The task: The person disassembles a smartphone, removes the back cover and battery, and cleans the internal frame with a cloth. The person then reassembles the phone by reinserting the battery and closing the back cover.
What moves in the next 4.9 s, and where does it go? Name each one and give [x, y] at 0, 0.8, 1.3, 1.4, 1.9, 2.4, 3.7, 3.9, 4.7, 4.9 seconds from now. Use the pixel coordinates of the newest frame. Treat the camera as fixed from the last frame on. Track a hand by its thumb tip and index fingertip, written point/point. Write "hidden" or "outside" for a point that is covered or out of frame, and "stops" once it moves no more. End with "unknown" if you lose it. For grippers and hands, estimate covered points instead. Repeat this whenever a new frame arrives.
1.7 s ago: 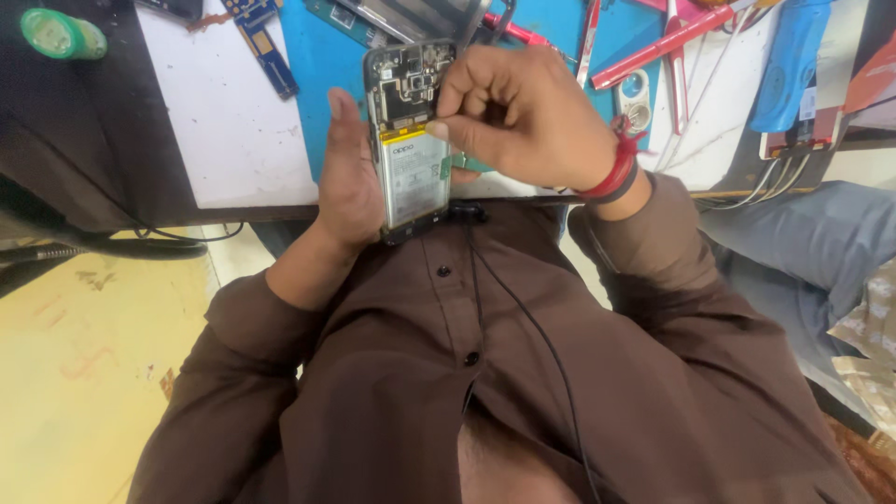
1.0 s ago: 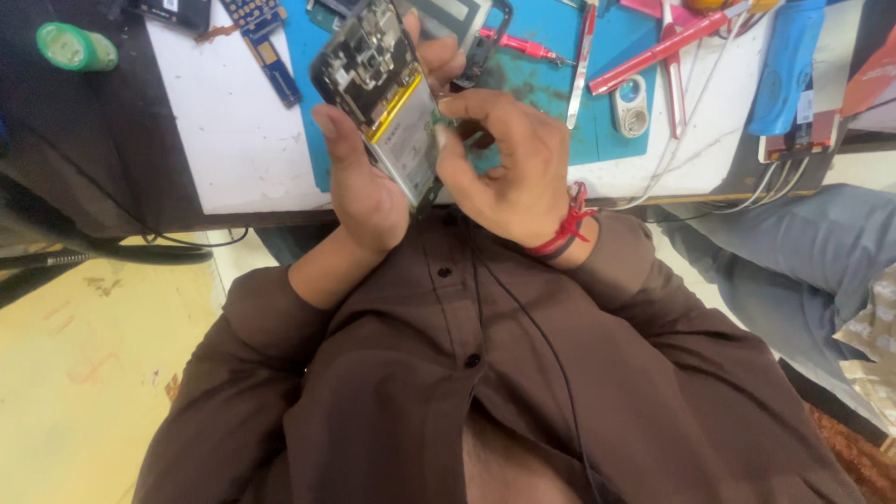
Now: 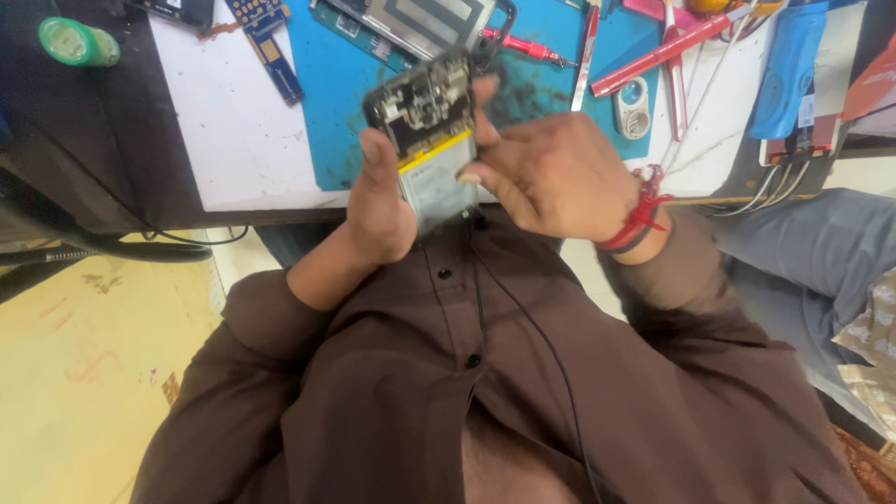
opened smartphone chassis: [426, 140] [426, 192] [410, 133] [413, 135] [427, 132] [437, 136] [384, 111] [401, 103] [433, 117] [433, 123]
silver phone battery with yellow edges: [438, 182] [558, 258] [606, 86] [594, 80] stops
left hand: [361, 137]/[476, 97] [354, 157]/[467, 127] [306, 94]/[455, 82] [318, 93]/[463, 81] [358, 82]/[471, 75] [364, 81]/[467, 77] [346, 104]/[351, 66] [364, 111]/[374, 78] [405, 166]/[406, 135] [412, 182]/[416, 146]
right hand: [470, 177]/[497, 174] [546, 275]/[568, 282] [630, 91]/[647, 104] [612, 102]/[632, 99] [429, 140]/[439, 124] [446, 173]/[464, 162] [445, 79]/[459, 34] [458, 115]/[456, 81] outside [664, 46]/[668, 11]

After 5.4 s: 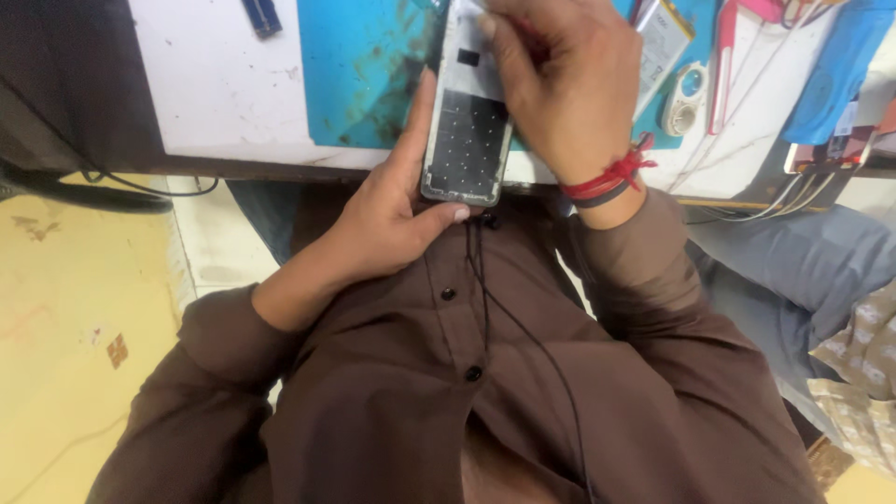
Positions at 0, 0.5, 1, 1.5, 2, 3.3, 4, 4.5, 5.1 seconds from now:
left hand: [460, 212]/[423, 77] [462, 211]/[441, 79] [467, 209]/[445, 72] stops
right hand: [496, 18]/[497, 4] [508, 19]/[509, 30] [493, 112]/[471, 102] [515, 61]/[509, 61] [518, 29]/[530, 41] [513, 41]/[514, 51] [507, 28]/[520, 44] [500, 42]/[507, 59] [499, 48]/[498, 51]

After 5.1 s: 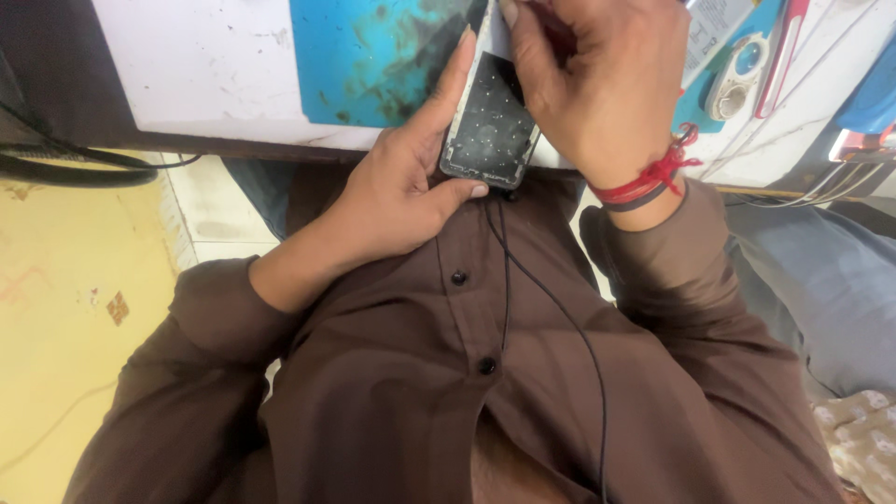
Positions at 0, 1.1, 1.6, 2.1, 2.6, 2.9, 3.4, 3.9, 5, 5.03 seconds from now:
left hand: [475, 190]/[462, 45] [479, 185]/[464, 39] [473, 185]/[461, 38] [476, 186]/[456, 43] [476, 185]/[458, 43] [474, 185]/[458, 39] [477, 183]/[458, 39] [466, 180]/[457, 29] [472, 179]/[459, 60] [468, 176]/[459, 65]
right hand: [527, 10]/[526, 14] [535, 36]/[524, 25] [528, 52]/[510, 41] [527, 23]/[526, 20] [527, 23]/[521, 21] [522, 44]/[509, 29] [503, 81]/[491, 69] [480, 131]/[467, 120] [575, 94]/[580, 77] [590, 90]/[596, 69]

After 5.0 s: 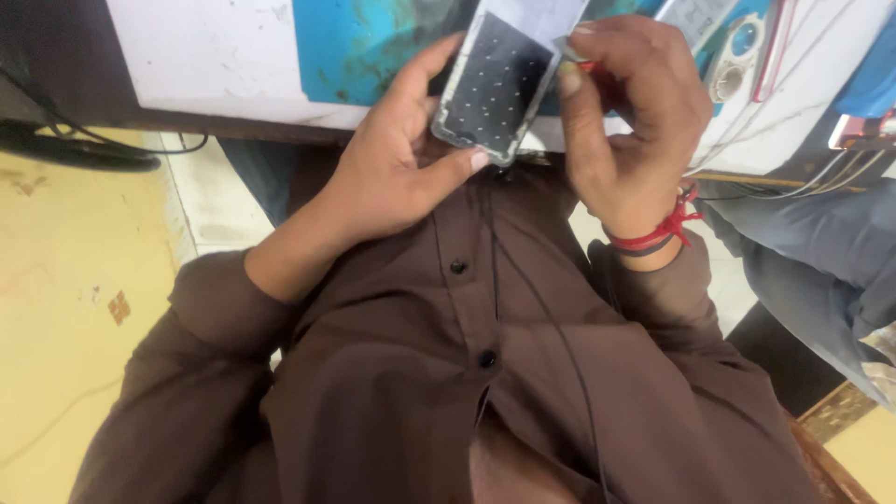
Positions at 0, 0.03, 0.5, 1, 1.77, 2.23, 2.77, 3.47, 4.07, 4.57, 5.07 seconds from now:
opened smartphone chassis: [511, 56] [509, 55] [414, 19] [470, 75] [494, 82] [476, 75] [472, 78] [481, 90] stops
red utility knife: [595, 67] [598, 68] [637, 75] [620, 135] [649, 101] [654, 53] [646, 80] [635, 120] [636, 117] [633, 138] [612, 189]
left hand: [473, 162]/[460, 44] [468, 159]/[460, 50] [375, 65]/[381, 17] outside/[427, 15] [467, 150]/[500, 120] [427, 107]/[428, 100] [429, 103]/[422, 102] [433, 107]/[430, 104] [445, 113]/[445, 107] [444, 119]/[450, 112] [438, 117]/[446, 110]
right hand: [573, 73]/[577, 54] [587, 68]/[592, 46] [620, 91]/[661, 51] [671, 110]/[689, 52] [583, 44]/[587, 31] [581, 37]/[569, 28] unknown

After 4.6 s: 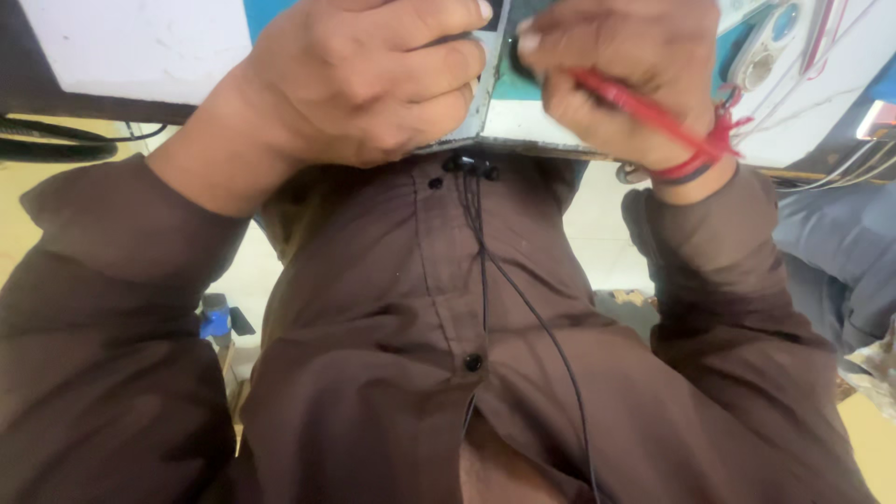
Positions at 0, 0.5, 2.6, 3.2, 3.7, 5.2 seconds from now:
opened smartphone chassis: [484, 59] [481, 58] [483, 67] [483, 72] [485, 69] [479, 32]
red utility knife: [641, 111] [617, 167] [683, 50] [644, 93] [639, 125] [648, 99]
left hand: [436, 88]/[442, 80] [430, 85]/[438, 78] [434, 82]/[443, 80] [436, 86]/[429, 89] [438, 78]/[424, 84] [431, 103]/[433, 83]
right hand: [552, 89]/[529, 82] [521, 119]/[505, 111] outside/[587, 5] [539, 21]/[536, 32] [542, 65]/[545, 57] [548, 60]/[552, 45]

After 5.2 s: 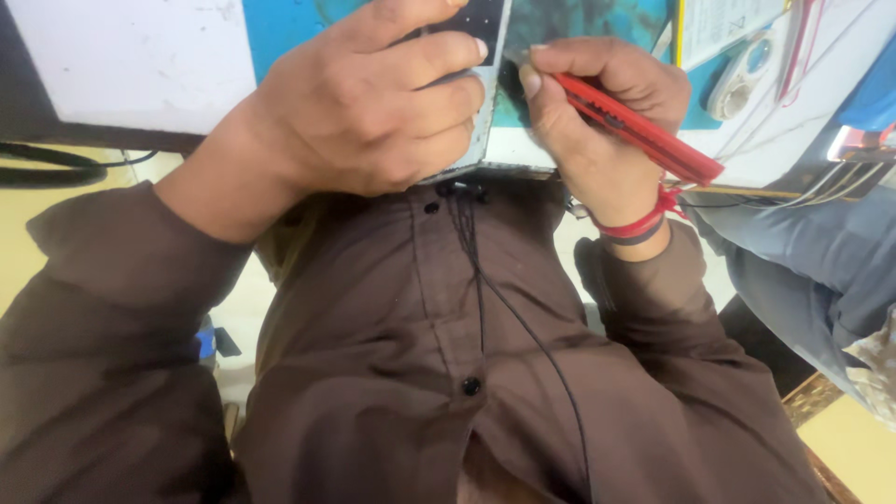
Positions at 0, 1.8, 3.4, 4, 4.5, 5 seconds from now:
opened smartphone chassis: [473, 63] [466, 56] [420, 9] [441, 8] [438, 7] [432, 13]
red utility knife: [633, 126] [656, 35] hidden [652, 68] [609, 79] [637, 73]
left hand: [427, 128]/[429, 110] [447, 111]/[447, 107] [406, 1]/outside [394, 2]/outside outside outside
right hand: [538, 88]/[542, 74] [547, 2]/[564, 11] unknown

